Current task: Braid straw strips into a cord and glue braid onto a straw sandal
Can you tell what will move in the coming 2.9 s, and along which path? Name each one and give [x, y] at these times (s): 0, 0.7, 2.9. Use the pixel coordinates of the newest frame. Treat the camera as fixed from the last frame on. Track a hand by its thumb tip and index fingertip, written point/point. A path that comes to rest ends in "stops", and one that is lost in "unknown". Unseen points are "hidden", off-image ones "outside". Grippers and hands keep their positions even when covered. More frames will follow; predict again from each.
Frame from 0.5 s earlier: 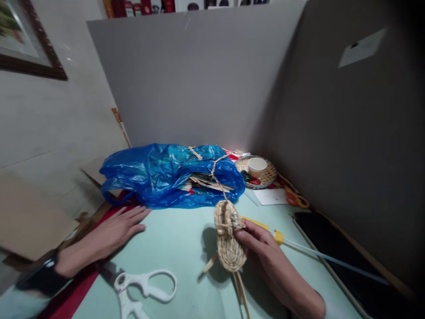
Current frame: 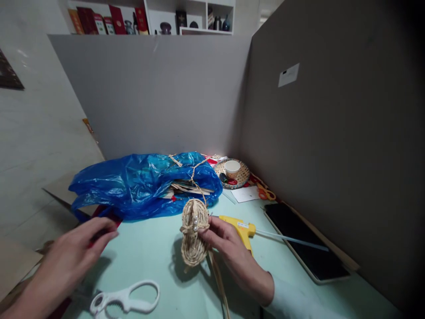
woven straw sandal: [195, 232] [182, 227] [98, 239]
braided straw cord: [205, 199] [205, 199] [198, 217]
left hand: [124, 232]/[121, 236] [165, 219]/[150, 241] [62, 227]/[62, 232]
right hand: [197, 230]/[192, 228] [185, 228]/[185, 230] [198, 245]/[193, 251]

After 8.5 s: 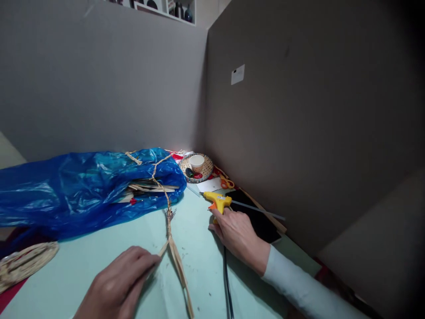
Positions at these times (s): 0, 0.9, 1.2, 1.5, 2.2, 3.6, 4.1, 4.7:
left hand: [150, 272]/[160, 266] [175, 236]/[171, 242] [175, 234]/[170, 247] [175, 234]/[169, 244] [173, 239]/[170, 249] [176, 269]/[182, 262] [175, 241]/[172, 247] [173, 241]/[166, 253]
right hand: [215, 224]/[215, 216] [172, 241]/[175, 249] [171, 238]/[174, 246] [173, 236]/[176, 246] [169, 264]/[167, 273] [169, 244]/[172, 258] [170, 245]/[168, 266] [174, 248]/[179, 261]

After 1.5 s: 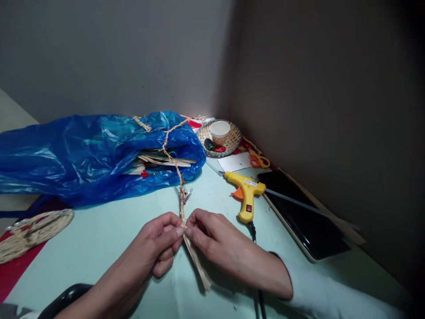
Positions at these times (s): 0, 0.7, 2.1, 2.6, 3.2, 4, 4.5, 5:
narrow pale straw strip: hidden hidden hidden hidden hidden [161, 159] [181, 150] [197, 170]
left hand: [189, 224]/[182, 234] [187, 231]/[184, 239] [189, 273]/[198, 262] [189, 234]/[186, 238] [187, 231]/[179, 243] [193, 231]/[179, 238] unknown
right hand: [187, 225]/[191, 238] [180, 267]/[179, 270] [181, 238]/[185, 256] [183, 239]/[180, 268] [188, 239]/[195, 252] [180, 169]/[181, 161] [188, 153]/[192, 152] [222, 180]/[225, 184]

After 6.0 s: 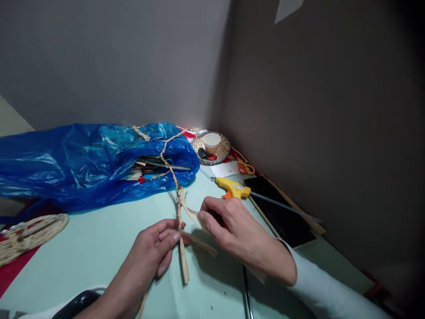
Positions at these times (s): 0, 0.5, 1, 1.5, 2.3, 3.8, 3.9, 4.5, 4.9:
braided straw cord: [179, 202] [180, 202] [180, 202] [179, 203] [178, 204] [172, 206] stops
narrow pale straw strip: [201, 222] [187, 239] [186, 239] [192, 273] hidden hidden hidden hidden hidden
left hand: [186, 229]/[185, 227] [183, 228]/[186, 228] [187, 230]/[185, 229] [186, 232]/[182, 235] [185, 235]/[186, 237] [173, 249]/[181, 252] [180, 255]/[188, 248] [182, 236]/[184, 241] [183, 236]/[181, 252]
right hand: [200, 219]/[209, 230] [192, 239]/[203, 255] [189, 245]/[201, 260] [192, 240]/[200, 253] [180, 268]/[175, 277] [170, 244]/[180, 250] [169, 245]/[174, 248] [172, 245]/[177, 253] [176, 242]/[177, 252]

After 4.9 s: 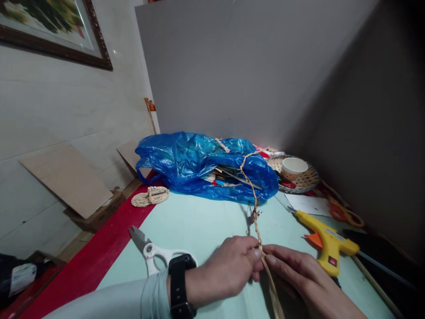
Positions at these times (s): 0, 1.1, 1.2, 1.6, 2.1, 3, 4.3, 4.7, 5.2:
braided straw cord: [256, 220] [262, 221] [262, 221] [261, 221] [261, 220] [267, 222] [261, 221] stops
left hand: [263, 253]/[261, 268] [270, 257]/[255, 268] [271, 257]/[256, 269] [268, 257]/[261, 273] [265, 261]/[258, 283] [261, 249]/[257, 256] [272, 263]/[263, 272] [271, 264]/[257, 257] [269, 268]/[255, 266]
right hand: [260, 255]/[253, 264] [273, 285]/[261, 278] [273, 289]/[259, 277] [274, 253]/[266, 258] [264, 254]/[264, 280] [265, 254]/[264, 279] [271, 260]/[265, 258] [271, 265]/[259, 261] [262, 263]/[266, 273]

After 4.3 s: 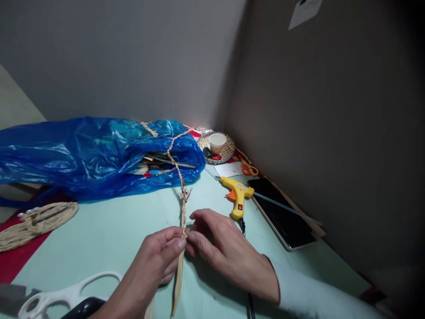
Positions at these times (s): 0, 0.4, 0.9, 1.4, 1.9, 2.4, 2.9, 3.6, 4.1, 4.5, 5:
wide yellowish straw strip: hidden hidden hidden hidden hidden hidden [176, 162] [199, 206] [212, 229] [194, 235] [201, 247]
left hand: [193, 235]/[189, 246] [192, 237]/[185, 235] [193, 240]/[183, 245] [198, 231]/[187, 238] [194, 235]/[181, 242] [194, 236]/[180, 241] [194, 236]/[181, 241] [197, 234]/[186, 246] [194, 230]/[182, 216] [196, 235]/[192, 242] [198, 238]/[195, 240]
right hand: [191, 234]/[189, 234] [194, 237]/[186, 238] [186, 239]/[190, 247] [187, 238]/[191, 245] [199, 180]/[197, 185] [178, 170]/[179, 163] [186, 169]/[188, 168] [209, 215]/[213, 241] [201, 224]/[202, 233] [188, 244]/[197, 236] [194, 238]/[203, 240]

